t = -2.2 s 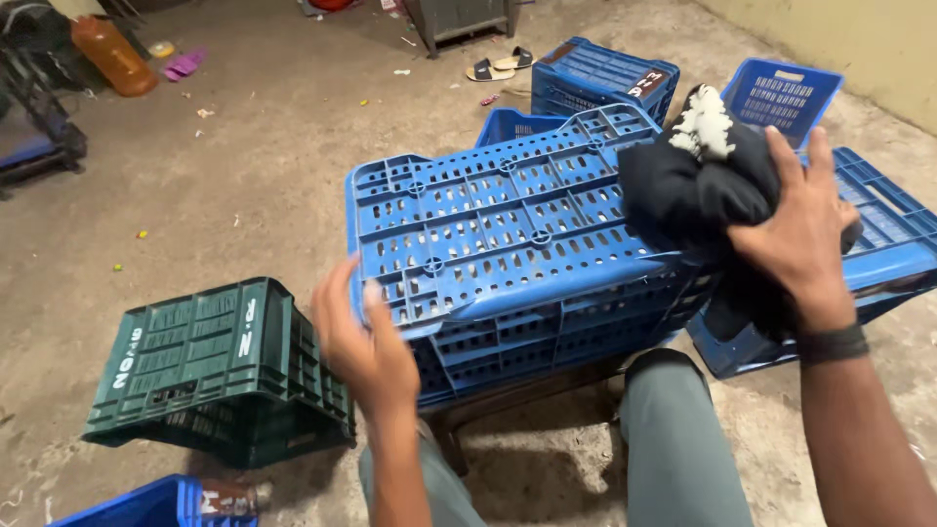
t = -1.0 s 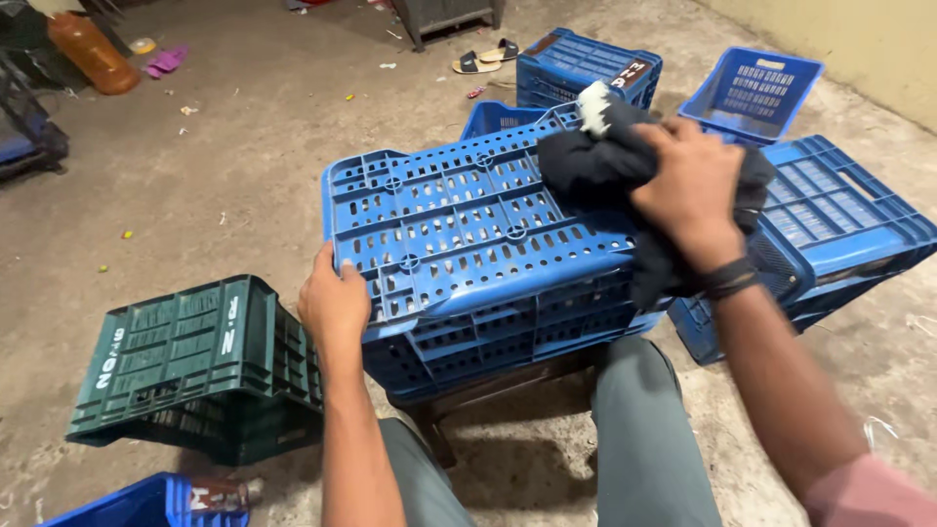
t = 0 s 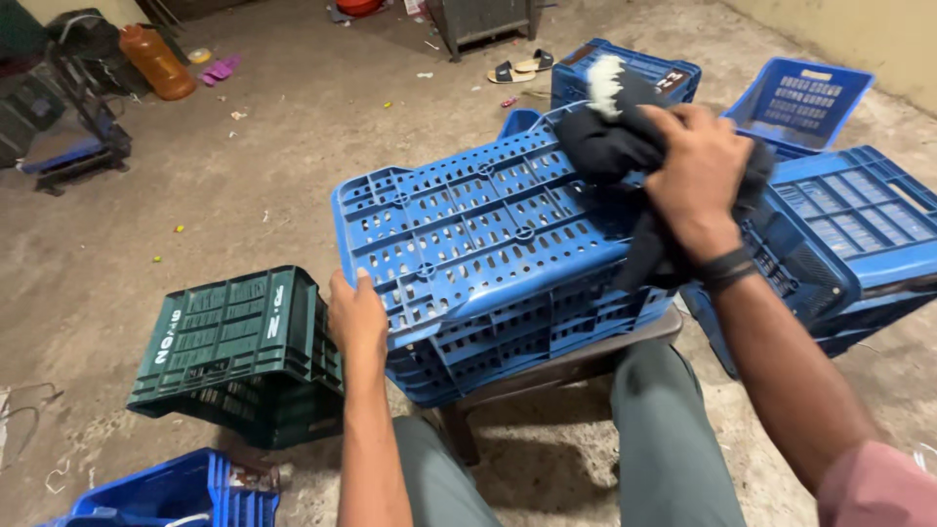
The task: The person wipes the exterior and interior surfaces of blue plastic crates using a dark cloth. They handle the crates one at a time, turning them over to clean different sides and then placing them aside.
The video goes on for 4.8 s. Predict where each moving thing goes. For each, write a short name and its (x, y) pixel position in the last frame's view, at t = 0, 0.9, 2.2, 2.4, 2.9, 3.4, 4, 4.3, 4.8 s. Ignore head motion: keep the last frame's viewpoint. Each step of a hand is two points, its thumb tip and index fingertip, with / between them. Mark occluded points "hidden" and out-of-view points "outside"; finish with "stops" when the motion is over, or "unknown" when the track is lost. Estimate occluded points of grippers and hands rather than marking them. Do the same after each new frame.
dark cloth with white patches: (651, 164) (605, 215) (458, 158) (448, 168) (535, 215) (595, 161) (483, 210) (614, 145) (453, 232)
left hand: (359, 268)/(350, 265) (370, 228)/(356, 226) (367, 225)/(332, 204) (386, 224)/(337, 207) (370, 222)/(329, 208) (384, 201)/(364, 197) (340, 205)/(336, 198) (334, 208)/(345, 191) (348, 207)/(358, 197)
right hand: (654, 163)/(633, 113) (612, 230)/(576, 177) (417, 147)/(396, 123) (425, 174)/(396, 153) (566, 233)/(516, 210) (610, 182)/(625, 110) (506, 215)/(466, 168) (636, 159)/(630, 102) (454, 256)/(426, 205)

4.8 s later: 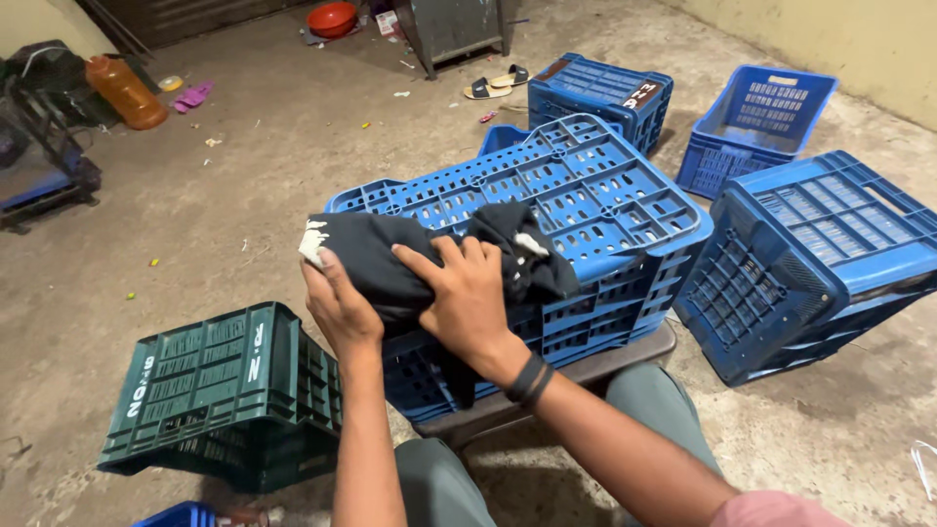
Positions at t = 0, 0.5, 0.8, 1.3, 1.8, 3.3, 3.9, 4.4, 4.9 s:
dark cloth with white patches: (432, 271) (421, 239) (405, 229) (548, 97) (421, 184) (618, 180) (498, 219) (584, 175) (464, 289)
left hand: (317, 255)/(329, 240) (323, 252)/(308, 232) (332, 250)/(311, 235) (317, 252)/(329, 240) (334, 248)/(352, 251) (362, 248)/(359, 250) (419, 237)/(409, 219) (399, 224)/(397, 216) (314, 227)/(313, 209)
right hand: (435, 295)/(402, 245) (396, 226)/(363, 192) (372, 228)/(344, 192) (561, 98)/(568, 67) (391, 185)/(374, 152) (646, 193)/(617, 146) (499, 244)/(464, 201) (586, 180)/(574, 132) (455, 316)/(406, 263)

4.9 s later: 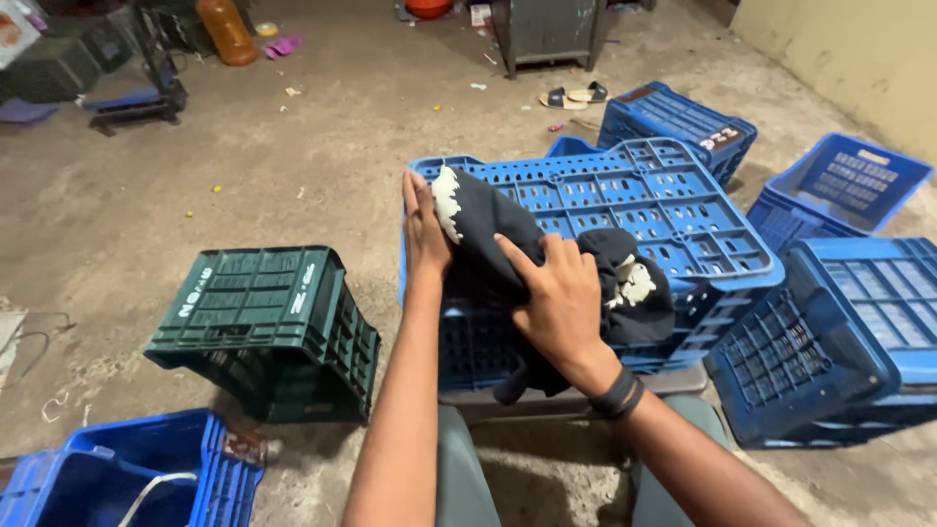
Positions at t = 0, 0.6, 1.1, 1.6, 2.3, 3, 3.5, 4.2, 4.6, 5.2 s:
dark cloth with white patches: (542, 271) (480, 177) (479, 234) (449, 200) (500, 240) (702, 255) (548, 232) (633, 167) (474, 160) (694, 142)
left hand: (410, 182)/(406, 167) (417, 201)/(395, 178) (374, 232)/(356, 192) (346, 228)/(340, 213) (352, 225)/(346, 205) (456, 215)/(448, 204) (440, 202)/(437, 202) (490, 213)/(456, 221) (478, 215)/(457, 219) (458, 200)/(444, 217)
right hand: (524, 295)/(496, 232) (464, 160)/(453, 127) (476, 270)/(440, 235) (437, 190)/(410, 159) (509, 275)/(471, 240) (670, 278)/(665, 222) (546, 237)/(524, 183) (604, 130)/(622, 104) (436, 151)/(427, 116) (712, 139)/(709, 103)

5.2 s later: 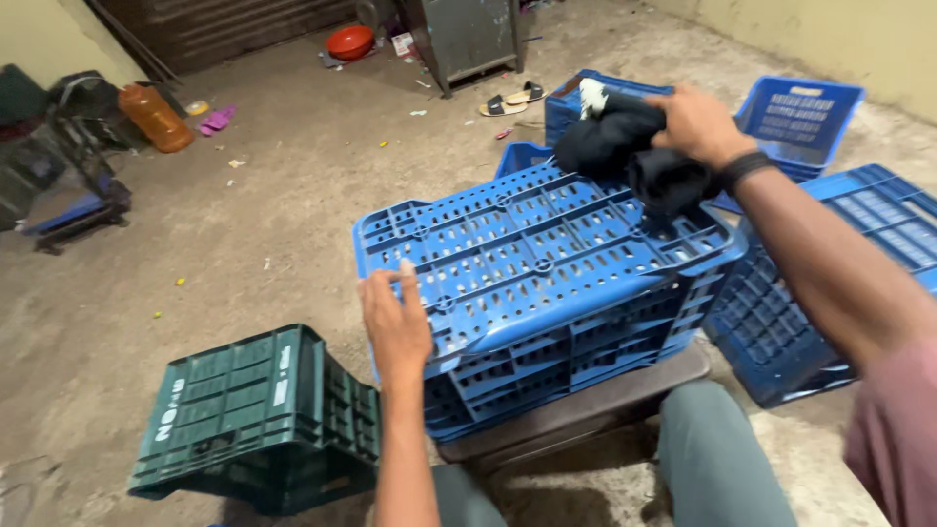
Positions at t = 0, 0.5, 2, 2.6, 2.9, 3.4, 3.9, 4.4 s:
dark cloth with white patches: (637, 146) (559, 276) (468, 285) (427, 245) (465, 281) (659, 206) (606, 166) (486, 218)
left hand: (408, 270)/(400, 286) (408, 282)/(390, 269) (361, 285)/(357, 265) (359, 289)/(350, 264) (343, 299)/(338, 275) (394, 279)/(376, 264) (436, 276)/(414, 260) (425, 268)/(375, 248)
right hand: (654, 140)/(642, 106) (572, 305)/(534, 260) (437, 271)/(409, 234) (434, 251)/(394, 222) (513, 318)/(456, 288) (705, 228)/(710, 183) (610, 149)/(615, 115) (470, 244)/(440, 214)

